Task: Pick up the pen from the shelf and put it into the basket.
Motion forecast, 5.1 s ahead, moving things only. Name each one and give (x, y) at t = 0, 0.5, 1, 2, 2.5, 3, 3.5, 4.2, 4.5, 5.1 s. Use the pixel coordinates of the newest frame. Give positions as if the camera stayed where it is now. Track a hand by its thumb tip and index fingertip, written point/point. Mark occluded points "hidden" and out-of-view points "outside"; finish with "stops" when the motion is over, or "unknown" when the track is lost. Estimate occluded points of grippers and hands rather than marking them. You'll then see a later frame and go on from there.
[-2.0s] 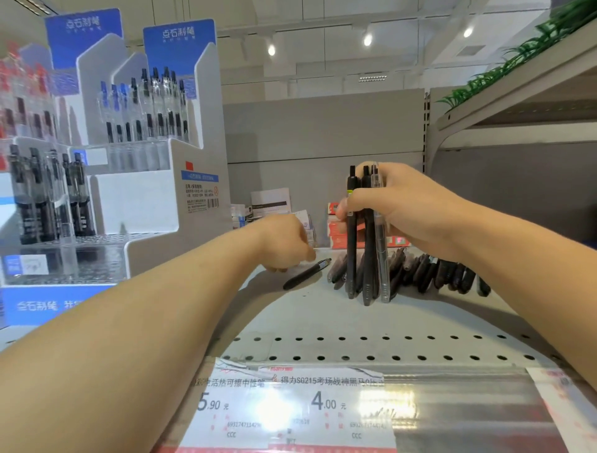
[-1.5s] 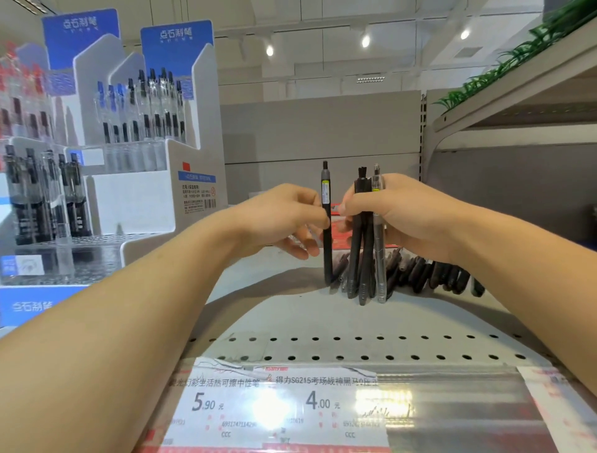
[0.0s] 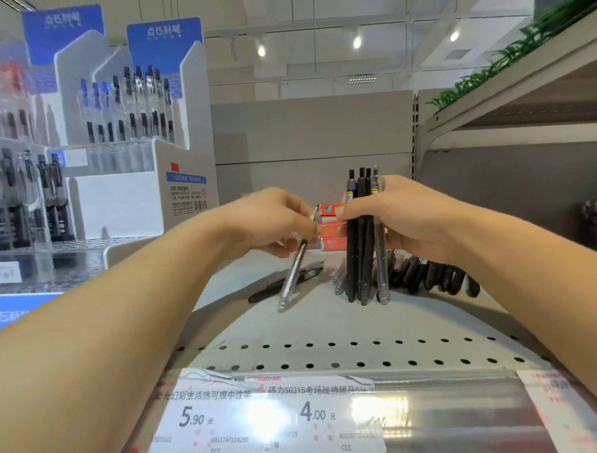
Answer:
bunch of black and clear pens: (366, 234) (360, 237) (357, 237) (358, 233) (357, 236) (359, 238) (557, 169) outside outside outside
clear pen: (299, 259) (344, 234) (347, 236) hidden hidden hidden hidden hidden hidden hidden
black pen with label: (285, 285) (285, 285) (285, 285) (285, 285) (319, 239) (333, 250) hidden hidden hidden hidden
left hand: (318, 232)/(317, 231) (326, 198)/(339, 188) (298, 270)/(285, 276) (317, 261)/(301, 270) (319, 222)/(318, 215) (333, 239)/(328, 238) (436, 195)/(443, 200) (584, 315)/(571, 320) (591, 316)/(578, 329) (592, 270)/(549, 282)
right hand: (331, 213)/(335, 209) (330, 224)/(326, 211) (325, 223)/(335, 208) (328, 222)/(331, 207) (328, 231)/(322, 221) (320, 224)/(318, 223) (474, 175)/(490, 170) outside/(586, 314) outside/(568, 336) outside/(549, 336)

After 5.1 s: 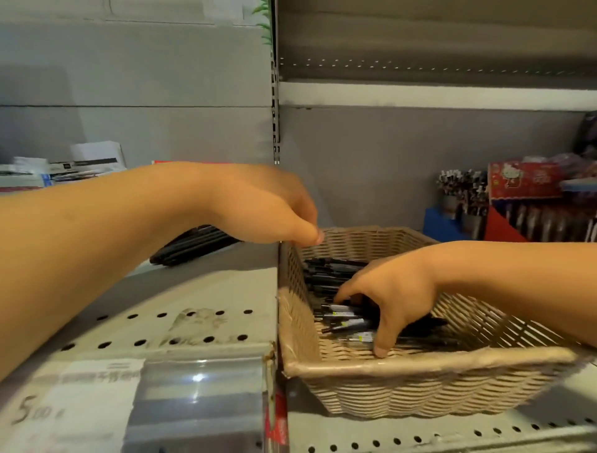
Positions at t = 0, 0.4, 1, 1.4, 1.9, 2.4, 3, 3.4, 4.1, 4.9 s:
bunch of mixed pens: hidden hidden hidden (70, 188) (28, 188) (44, 185) (37, 187) (51, 188) (60, 190) (55, 190)
clear pen: hidden hidden hidden (40, 247) (40, 247) (23, 240) outside outside outside outside
black pen: hidden hidden hidden hidden hidden hidden hidden hidden (25, 262) (26, 180)
left hand: (323, 236)/(295, 249) (222, 175)/(215, 178) (102, 228)/(86, 235) (79, 189)/(76, 189) (52, 185)/(55, 191) (56, 231)/(79, 223) (41, 183)/(45, 190) (76, 191)/(110, 191) (89, 226)/(111, 219) (13, 119)/(34, 108)
right hand: (369, 352)/(330, 304) (294, 258)/(285, 235) (70, 179)/(97, 175) (63, 140)/(103, 159) (6, 154)/outside (26, 171)/outside outside/(20, 156) (5, 146)/(46, 156) (15, 141)/(44, 154) (11, 143)/(24, 155)

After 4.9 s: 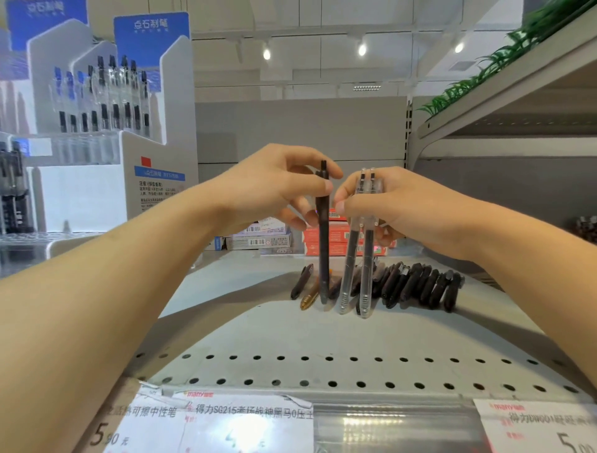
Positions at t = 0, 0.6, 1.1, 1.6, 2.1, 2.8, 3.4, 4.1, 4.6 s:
bunch of mixed pens: (360, 243) (364, 242) (363, 242) (363, 242) (368, 241) (370, 240) stops
black pen: (324, 234) (351, 236) (349, 235) hidden hidden hidden hidden hidden hidden
black pen with label: (301, 281) (301, 281) (310, 244) (345, 243) (352, 237) (357, 238) hidden hidden hidden
orange pen: (315, 290) (315, 290) (315, 290) (315, 290) (318, 291) (313, 254) (348, 244) (350, 240) (354, 234)
black pen: hidden (338, 285) (338, 285) (338, 285) (338, 285) (338, 285) (338, 285) (309, 265) (333, 235)
left hand: (328, 187)/(341, 178) (316, 244)/(318, 242) (315, 239)/(323, 225) (353, 236)/(347, 242) (334, 269)/(335, 262) (327, 242)/(326, 240) (353, 232)/(356, 233) (315, 262)/(307, 267) (336, 251)/(342, 246)
right hand: (332, 205)/(334, 215) (335, 217)/(346, 219) (334, 220)/(337, 219) (327, 196)/(331, 213) (339, 205)/(344, 209) (333, 215)/(352, 209) (332, 203)/(344, 205) (331, 215)/(331, 199) (340, 212)/(345, 203)

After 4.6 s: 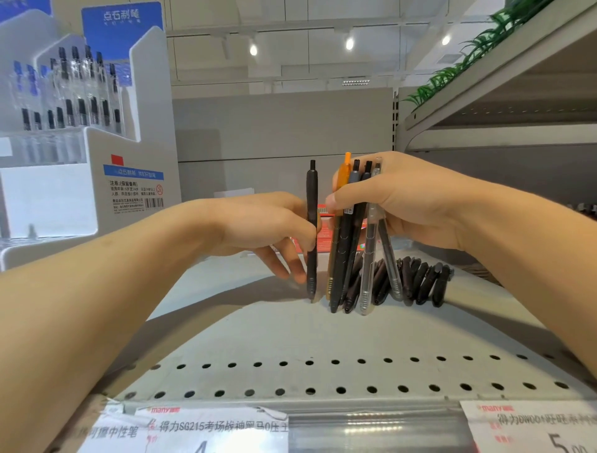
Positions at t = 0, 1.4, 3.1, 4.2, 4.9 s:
bunch of mixed pens: (357, 234) (351, 238) (346, 238) hidden hidden
black pen: (312, 231) (336, 238) hidden hidden hidden
left hand: (320, 248)/(326, 242) (310, 279)/(312, 277) (321, 269)/(308, 279) unknown

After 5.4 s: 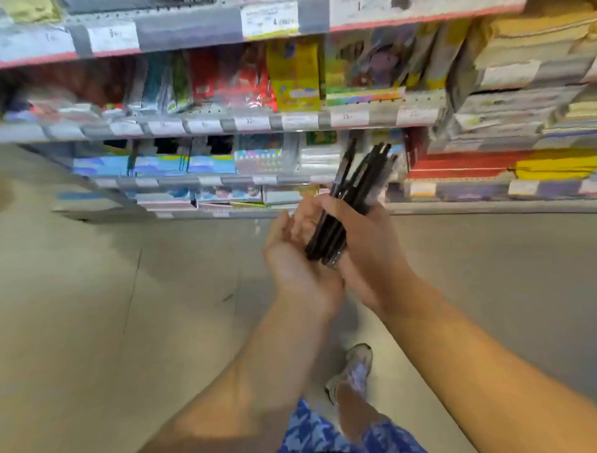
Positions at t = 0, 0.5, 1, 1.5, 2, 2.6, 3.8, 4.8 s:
bunch of mixed pens: (348, 204) (259, 284) (248, 316) (257, 312) (294, 291) (454, 162) hidden hidden
clear pen: (227, 298) (227, 298) (227, 298) (234, 308) (282, 285) hidden hidden hidden
left hand: (291, 211)/(317, 200) (240, 319)/(244, 321) (229, 308)/(227, 303) (236, 310)/(237, 305) (279, 294)/(281, 286) (374, 159)/(419, 156) unknown
right hand: (315, 202)/(318, 205) (247, 285)/(247, 276) (241, 312)/(239, 310) (252, 306)/(250, 304) (290, 281)/(281, 284) (420, 139)/(416, 153) unknown

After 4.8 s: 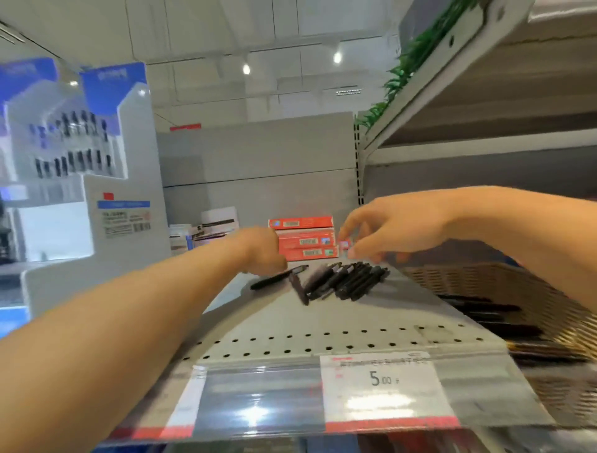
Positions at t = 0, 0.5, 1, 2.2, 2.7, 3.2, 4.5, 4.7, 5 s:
bunch of black pens: (278, 277) (289, 229) (297, 242) (306, 247) (326, 230) (345, 251) (376, 246) (371, 249) (373, 245)
clear pen: hidden hidden hidden hidden (287, 243) (328, 248) (367, 236) hidden hidden
black pen with label: hidden hidden hidden hidden hidden hidden (339, 240) (359, 246) (361, 243)
left hand: (282, 262)/(275, 266) (290, 242)/(287, 240) (305, 270)/(303, 276) (304, 265)/(316, 266) (285, 252)/(290, 246) (337, 256)/(345, 261) (330, 267)/(336, 266) (337, 252)/(340, 266) (307, 272)/(322, 271)
right hand: (342, 253)/(336, 241) (271, 187)/(287, 203) (277, 198)/(270, 207) (274, 224)/(282, 228) (280, 183)/(283, 188) (304, 205)/(306, 233) (332, 218)/(342, 222) (343, 224)/(344, 232) (345, 226)/(343, 221)

